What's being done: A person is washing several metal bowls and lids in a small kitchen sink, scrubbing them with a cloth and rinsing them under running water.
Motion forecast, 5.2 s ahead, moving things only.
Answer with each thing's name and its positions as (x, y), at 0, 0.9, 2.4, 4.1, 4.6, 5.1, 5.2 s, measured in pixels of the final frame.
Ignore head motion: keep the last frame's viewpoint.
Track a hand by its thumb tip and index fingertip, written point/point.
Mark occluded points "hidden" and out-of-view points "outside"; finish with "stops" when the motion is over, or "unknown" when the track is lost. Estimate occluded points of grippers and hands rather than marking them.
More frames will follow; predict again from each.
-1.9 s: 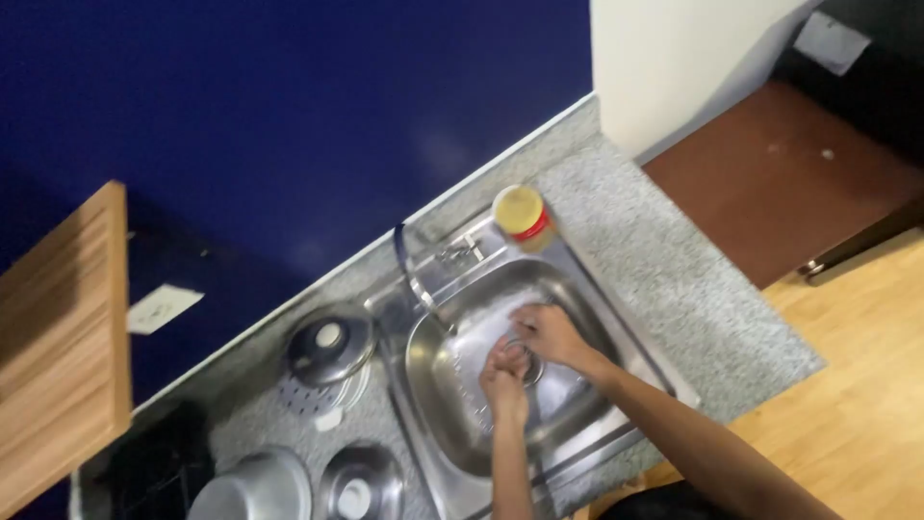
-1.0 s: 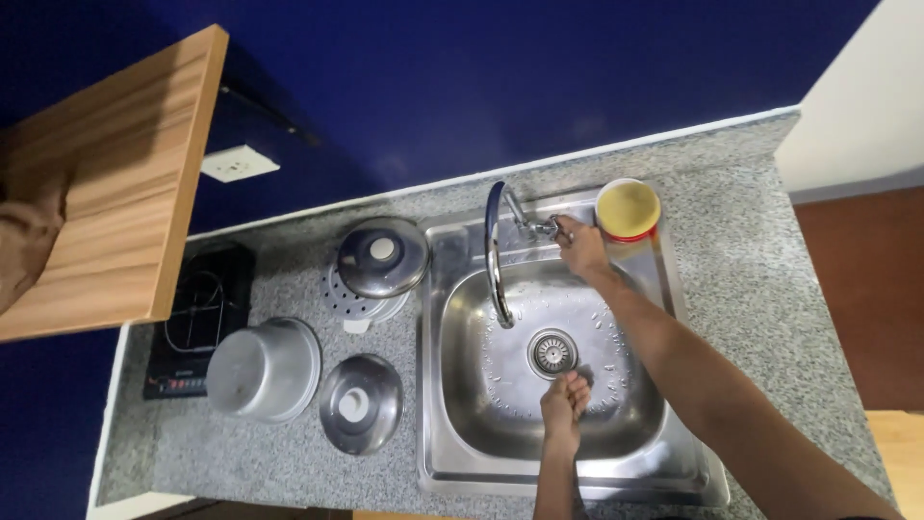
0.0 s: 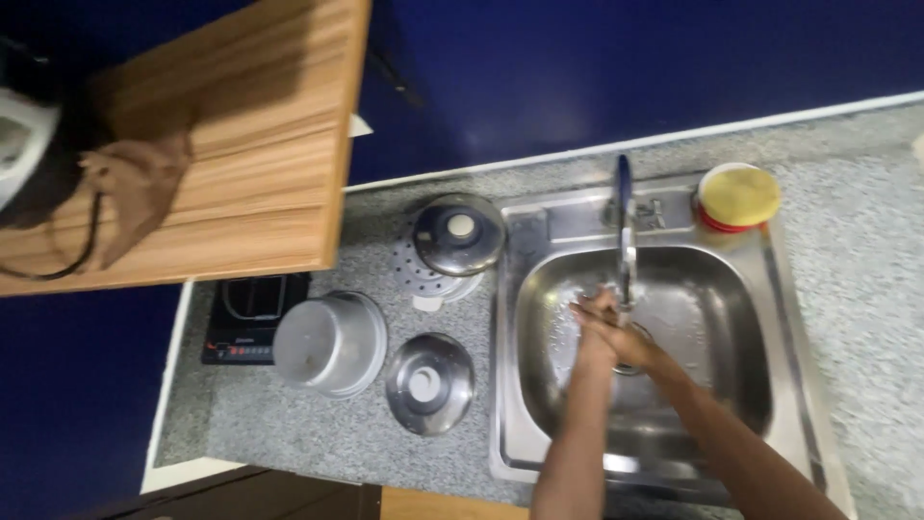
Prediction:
left hand: (608, 330)/(582, 301) (616, 297)/(616, 282) (598, 310)/(604, 342) (574, 388)/(588, 357) (612, 372)/(628, 369) (630, 360)/(627, 384) (627, 365)/(620, 389)
right hand: (590, 303)/(590, 311) (626, 296)/(639, 313) (586, 381)/(591, 346) (696, 350)/(679, 340) (658, 387)/(676, 394) (594, 419)/(588, 376) (597, 418)/(586, 385)

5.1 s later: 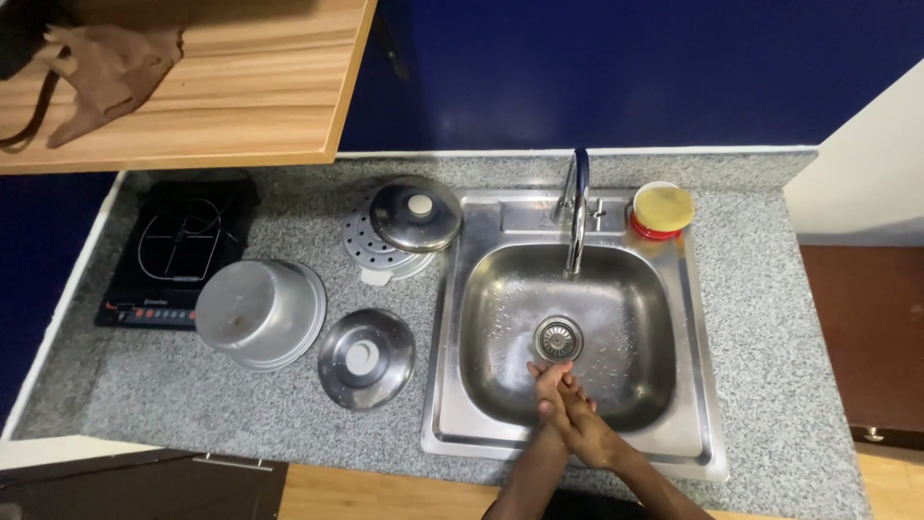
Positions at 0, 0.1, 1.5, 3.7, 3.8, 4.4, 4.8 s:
brown cloth: (115, 72) (115, 72) (115, 72) (115, 72) (115, 72) (130, 60) (457, 322)
left hand: (569, 361)/(564, 383) (565, 367)/(557, 388) (557, 383)/(548, 350) (503, 382)/(515, 369) (504, 369)/(508, 350) (179, 75)/(147, 74) (419, 361)/(422, 363)
right hand: (541, 404)/(536, 368) (544, 404)/(532, 376) (601, 391)/(602, 381) (581, 430)/(564, 378) (577, 432)/(562, 382) (555, 404)/(550, 371) (562, 398)/(548, 372)

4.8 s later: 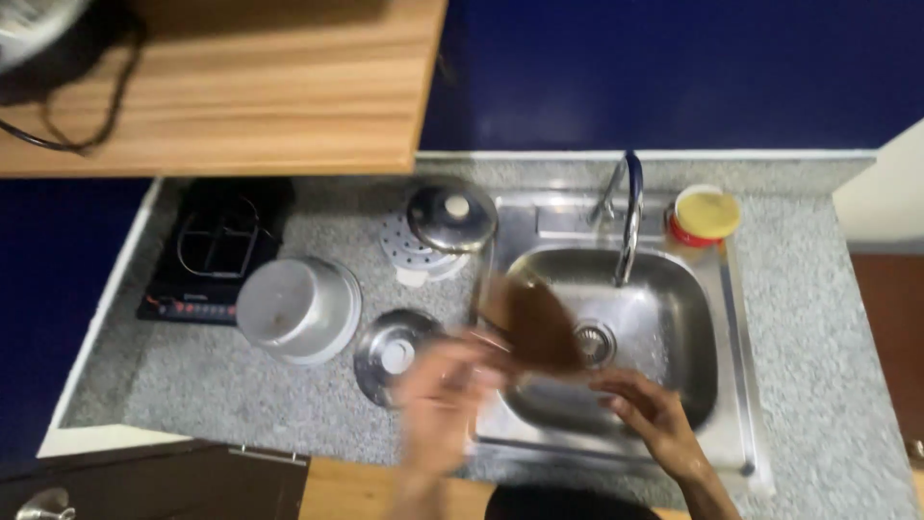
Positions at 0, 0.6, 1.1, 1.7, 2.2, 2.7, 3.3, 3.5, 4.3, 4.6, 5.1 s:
brown cloth: (531, 326) (581, 390) (613, 383) (610, 364) (633, 410) (597, 420) (582, 398) (582, 401) (319, 282) (280, 119) (280, 119)
left hand: (494, 366)/(495, 367) (529, 371)/(542, 372) (562, 389)/(561, 383) (645, 369)/(638, 356) (626, 381)/(617, 365) (591, 407)/(546, 356) (567, 407)/(562, 411) (566, 396)/(555, 400) (343, 306)/(319, 294) (295, 175)/(323, 135) (613, 412)/(603, 366)
right hand: (617, 403)/(599, 375) (608, 380)/(597, 357) (650, 386)/(640, 365) (634, 371)/(600, 382) (650, 359)/(594, 384) (599, 405)/(585, 401) (627, 367)/(596, 391) (613, 382)/(602, 392) (657, 390)/(622, 376) (664, 395)/(633, 382) (695, 421)/(728, 427)

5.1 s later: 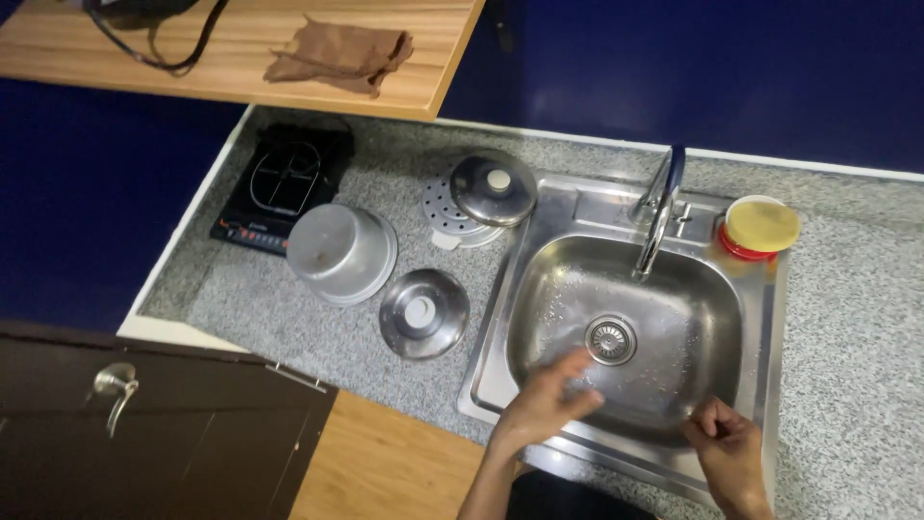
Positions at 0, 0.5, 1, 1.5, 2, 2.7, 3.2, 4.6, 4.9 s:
steel lid with white knob: (423, 313) (423, 313) (423, 313) (423, 313) (401, 304) (424, 296) (532, 321) (593, 348) (598, 341)
left hand: (596, 395)/(598, 352) (614, 343)/(612, 330) (511, 368)/(513, 346) (426, 326)/(421, 304) (408, 321)/(400, 295) (428, 301)/(417, 282) (502, 335)/(495, 326) (548, 347)/(545, 333) (555, 341)/(552, 329)
right hand: (685, 429)/(716, 440) (639, 386)/(637, 383) (648, 413)/(646, 369) (587, 421)/(597, 393) (550, 442)/(554, 415) (633, 394)/(633, 377) (645, 333)/(644, 317) (674, 231)/(675, 214) (676, 231)/(679, 209)

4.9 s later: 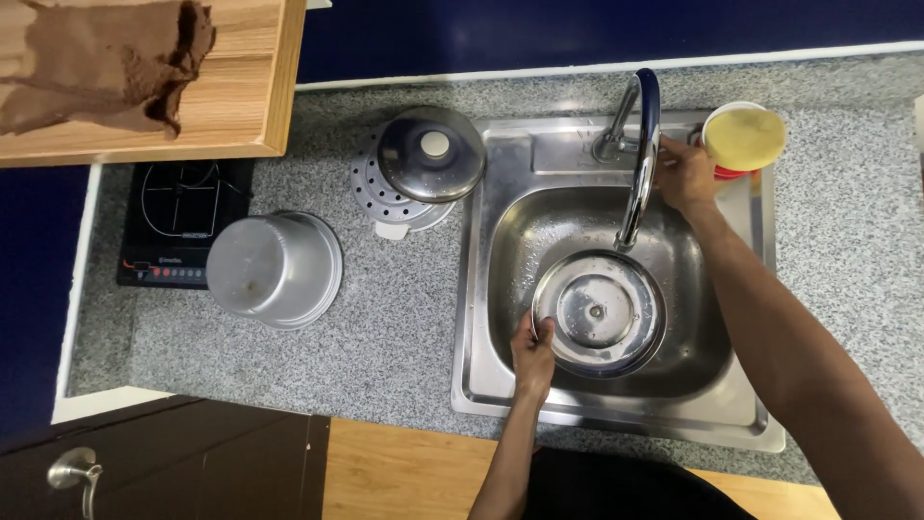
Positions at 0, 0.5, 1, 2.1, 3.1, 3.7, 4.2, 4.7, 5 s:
steel lid with white knob: (596, 312) (592, 307) (581, 302) (567, 293) (629, 289) (630, 289) (629, 273) (608, 275) (616, 283)
left hand: (549, 319)/(543, 305) (546, 317)/(539, 302) (540, 317)/(531, 302) (524, 306)/(523, 302) (608, 253)/(624, 248) (617, 246)/(627, 248) (591, 226)/(600, 226) (558, 283)/(551, 263) (560, 298)/(554, 273)
right hand: (655, 160)/(654, 134) (651, 162)/(654, 138) (613, 199)/(632, 180) (576, 239)/(589, 241) (646, 285)/(639, 256) (653, 281)/(641, 251) (668, 269)/(653, 237) (634, 236)/(651, 207) (565, 292)/(561, 261)

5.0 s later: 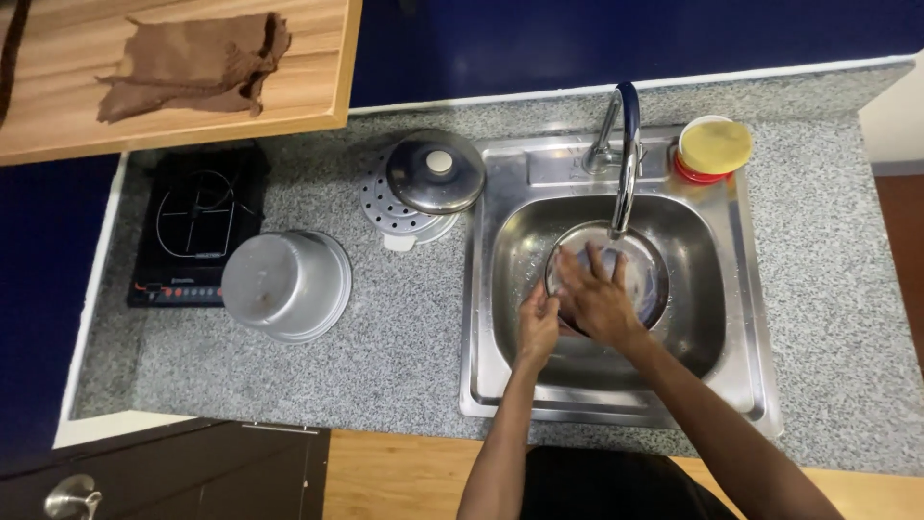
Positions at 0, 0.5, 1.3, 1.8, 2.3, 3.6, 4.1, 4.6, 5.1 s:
steel lid with white knob: (608, 279) (573, 288) (572, 273) (586, 270) (601, 275) (581, 233) (588, 243) (569, 309) (595, 300)
left hand: (557, 296)/(550, 273) (538, 313)/(519, 287) (533, 307)/(509, 278) (585, 325)/(574, 295) (565, 301)/(555, 284) (544, 271)/(524, 254) (552, 283)/(529, 262) (524, 341)/(504, 320) (556, 309)/(545, 301)
right hand: (562, 289)/(556, 260) (619, 311)/(617, 296) (587, 334)/(583, 328) (581, 261)/(587, 243) (645, 272)/(636, 264) (590, 244)/(635, 188) (614, 228)/(639, 193) (611, 300)/(614, 266) (648, 292)/(662, 269)

